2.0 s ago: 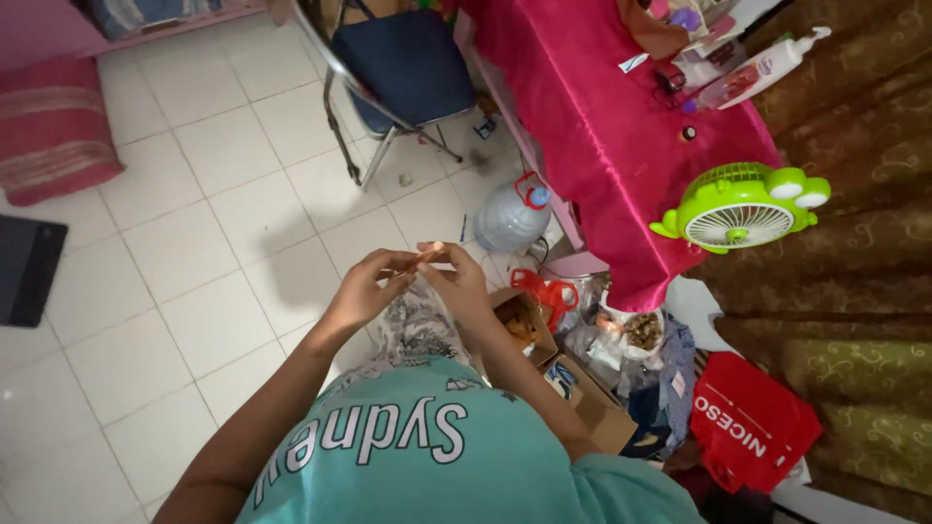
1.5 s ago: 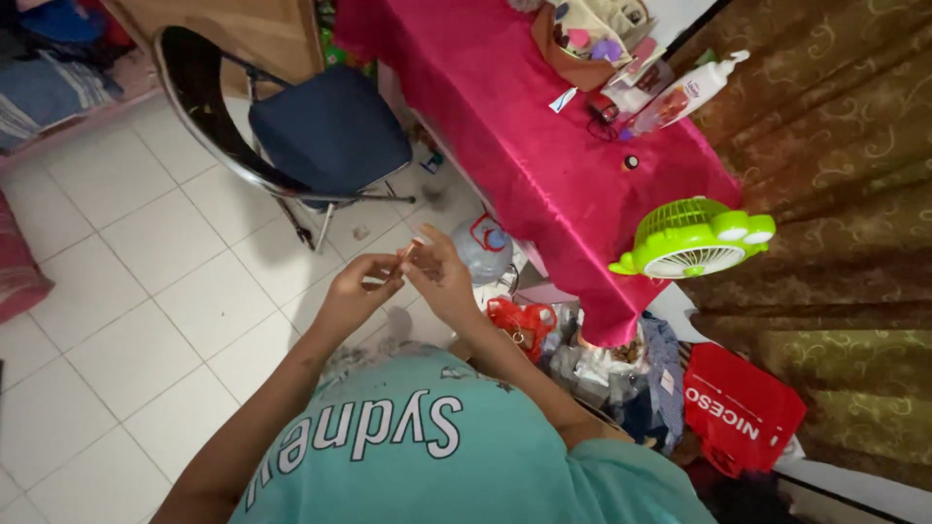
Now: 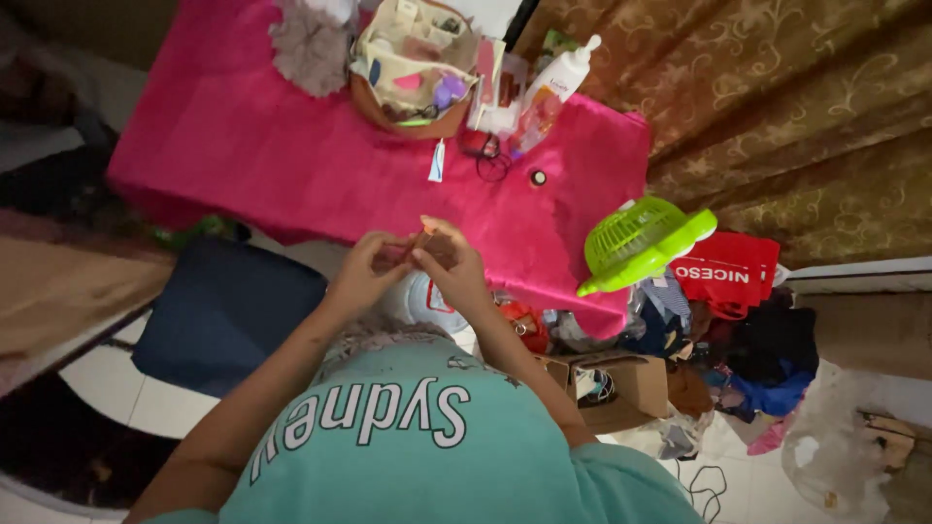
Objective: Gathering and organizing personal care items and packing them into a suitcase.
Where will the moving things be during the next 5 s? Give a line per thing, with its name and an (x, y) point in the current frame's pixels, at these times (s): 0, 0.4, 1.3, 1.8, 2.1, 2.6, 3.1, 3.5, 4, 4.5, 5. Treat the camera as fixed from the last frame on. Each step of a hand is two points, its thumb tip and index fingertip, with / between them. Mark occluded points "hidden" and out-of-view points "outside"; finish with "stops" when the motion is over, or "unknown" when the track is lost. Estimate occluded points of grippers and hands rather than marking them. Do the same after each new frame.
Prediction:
slim copper-brown cosmetic stick: (409, 245) (429, 216) (426, 135) (426, 83) (463, 75) (462, 73) (452, 59) (456, 67) (458, 63) (456, 52) (454, 52)
left hand: (410, 267)/(404, 244) (427, 240)/(424, 218) (415, 152)/(418, 135) (417, 99)/(419, 83) (417, 67)/(420, 56) (430, 78)/(434, 67) (423, 84)/(429, 72) (423, 83)/(430, 72) (438, 89)/(436, 80) (443, 92)/(426, 84) (443, 100)/(425, 85)
right hand: (418, 254)/(425, 220) (436, 227)/(445, 194) (436, 143)/(445, 124) (437, 92)/(447, 74) (471, 80)/(484, 71) (465, 80)/(475, 69) (458, 67)/(466, 52) (462, 74)/(470, 62) (464, 71)/(473, 58) (461, 57)/(466, 42) (458, 58)/(465, 42)

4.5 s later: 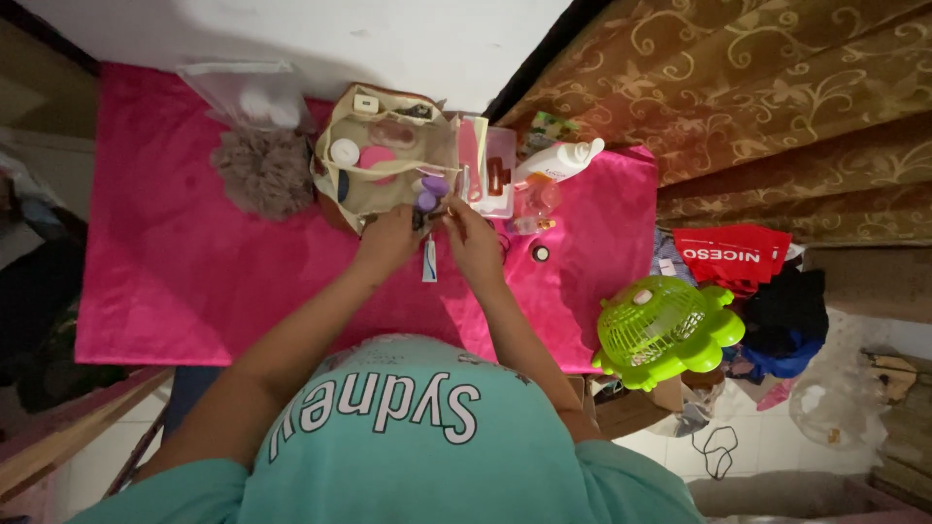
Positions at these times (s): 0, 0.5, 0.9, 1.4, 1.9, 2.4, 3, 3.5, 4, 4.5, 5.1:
left hand: (428, 227)/(407, 216) (429, 228)/(406, 211) (430, 230)/(404, 210) (433, 232)/(405, 217) (431, 250)/(405, 217) (420, 247)/(406, 218) (422, 251)/(403, 213) (421, 240)/(405, 209) (398, 302)/(380, 270) (365, 369)/(336, 345) (308, 500)/(264, 489)
right hand: (446, 217)/(450, 199) (444, 222)/(449, 201) (443, 226)/(444, 209) (436, 228)/(437, 207) (432, 227)/(433, 205) (430, 223)/(432, 201) (429, 231)/(432, 196) (436, 247)/(444, 220) (408, 312)/(441, 256) (383, 385)/(397, 322) (330, 477)/(311, 413)

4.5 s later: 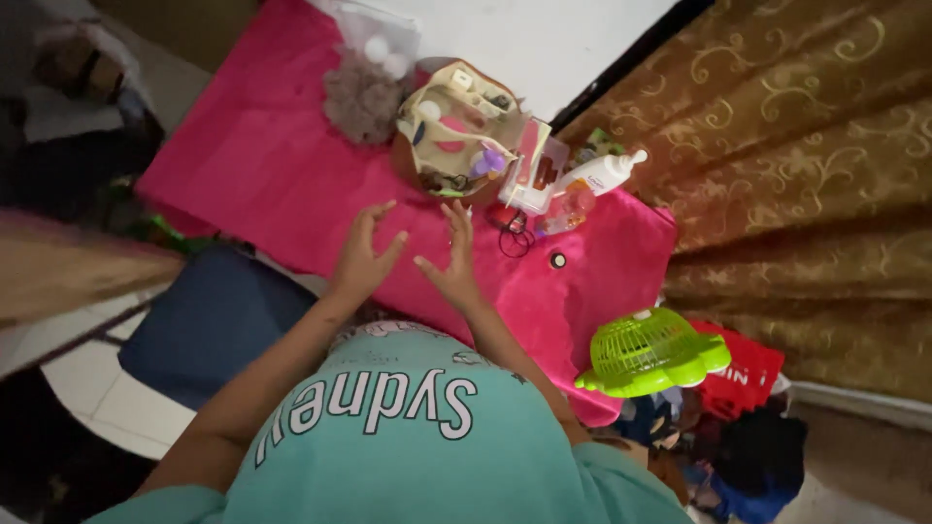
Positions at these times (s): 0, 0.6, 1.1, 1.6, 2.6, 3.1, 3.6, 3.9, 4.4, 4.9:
left hand: (404, 235)/(389, 203) (313, 321)/(279, 295) (127, 507)/(70, 516) outside outside outside outside outside outside outside
right hand: (412, 258)/(446, 206) (333, 321)/(344, 254) (173, 485)/(117, 433) outside outside outside outside outside outside outside

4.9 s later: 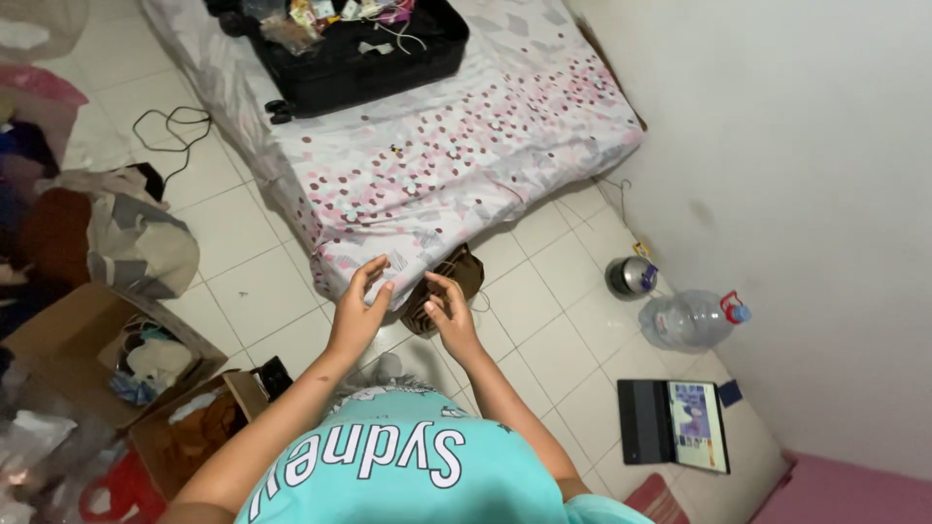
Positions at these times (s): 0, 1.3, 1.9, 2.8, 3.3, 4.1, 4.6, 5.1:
left hand: (390, 285)/(383, 259) (117, 136)/(105, 117) (147, 8)/outside outside outside outside outside outside
right hand: (427, 303)/(430, 275) (179, 139)/(176, 121) (185, 7)/outside outside outside outside outside outside

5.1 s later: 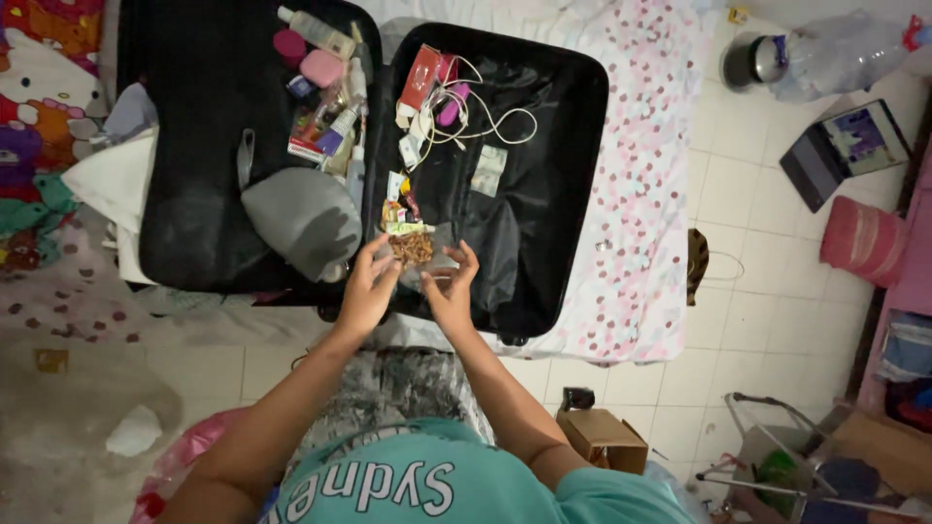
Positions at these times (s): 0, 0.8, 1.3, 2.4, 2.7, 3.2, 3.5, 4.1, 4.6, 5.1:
white and green tube with small red tube: (411, 229) (411, 229) (412, 216) (421, 194) (430, 200) (422, 232) (411, 256) (364, 275) stops
clear bag of brown nuts: (418, 255) (418, 255) (418, 255) (418, 255) (418, 255) (418, 255) (418, 255) (421, 249) (416, 245) (455, 233)
left hand: (396, 265)/(385, 237) (404, 198)/(397, 177) (405, 200)/(397, 181) (397, 209)/(386, 188) (410, 210)/(405, 190) (410, 227)/(409, 222) (407, 252)/(406, 249) (365, 261)/(366, 266) stops
right hand: (424, 275)/(462, 242) (413, 212)/(437, 180) (408, 206)/(418, 184) (423, 191)/(426, 185) (429, 192)/(429, 187) (422, 225)/(420, 221) (411, 256)/(414, 243) (434, 262)/(441, 252) (439, 259)/(455, 244) (477, 249)/(492, 236)

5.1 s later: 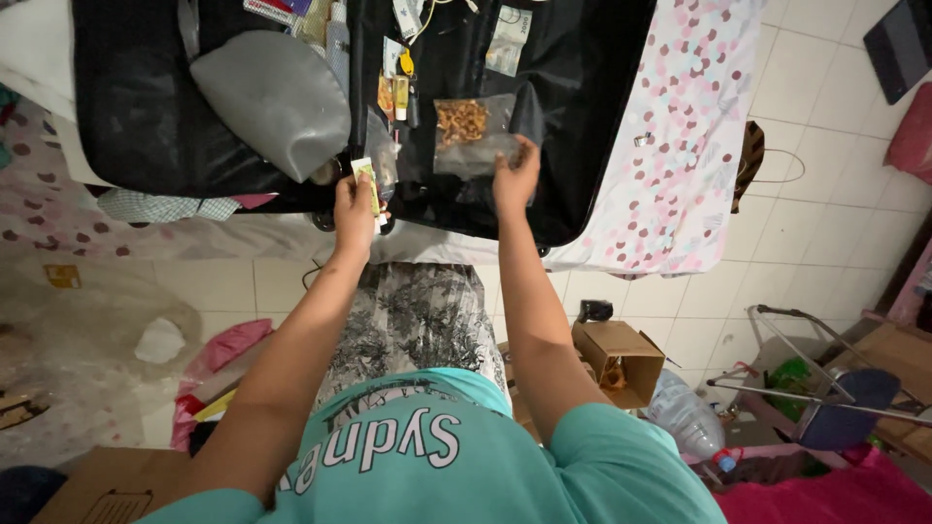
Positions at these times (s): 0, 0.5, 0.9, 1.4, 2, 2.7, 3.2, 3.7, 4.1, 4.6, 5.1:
white and green tube with small red tube: (368, 191) (362, 192) (356, 193) (366, 186) (370, 183) (379, 180) (379, 183) (369, 173) (377, 179) (386, 172) (401, 179)
empty clear plastic bag: (380, 147) (380, 147) (384, 150) (453, 141) (456, 143) (437, 121) stops
left hand: (364, 175)/(370, 180) (358, 176)/(360, 182) (351, 180)/(352, 183) (362, 172)/(363, 176) (366, 168)/(368, 171) (377, 165)/(380, 165) (378, 169)/(377, 171) (360, 161)/(368, 159) (375, 170)/(385, 157) (383, 169)/(386, 158) (393, 174)/(390, 150)
right hand: (499, 154)/(517, 137) (459, 163)/(467, 142) (379, 193)/(371, 178) (450, 165)/(467, 154) (466, 173)/(489, 147) (432, 183)/(437, 156) (391, 201)/(395, 175) (382, 207)/(389, 175) (383, 217)/(392, 184) (396, 200)/(401, 174) (419, 195)/(420, 174)

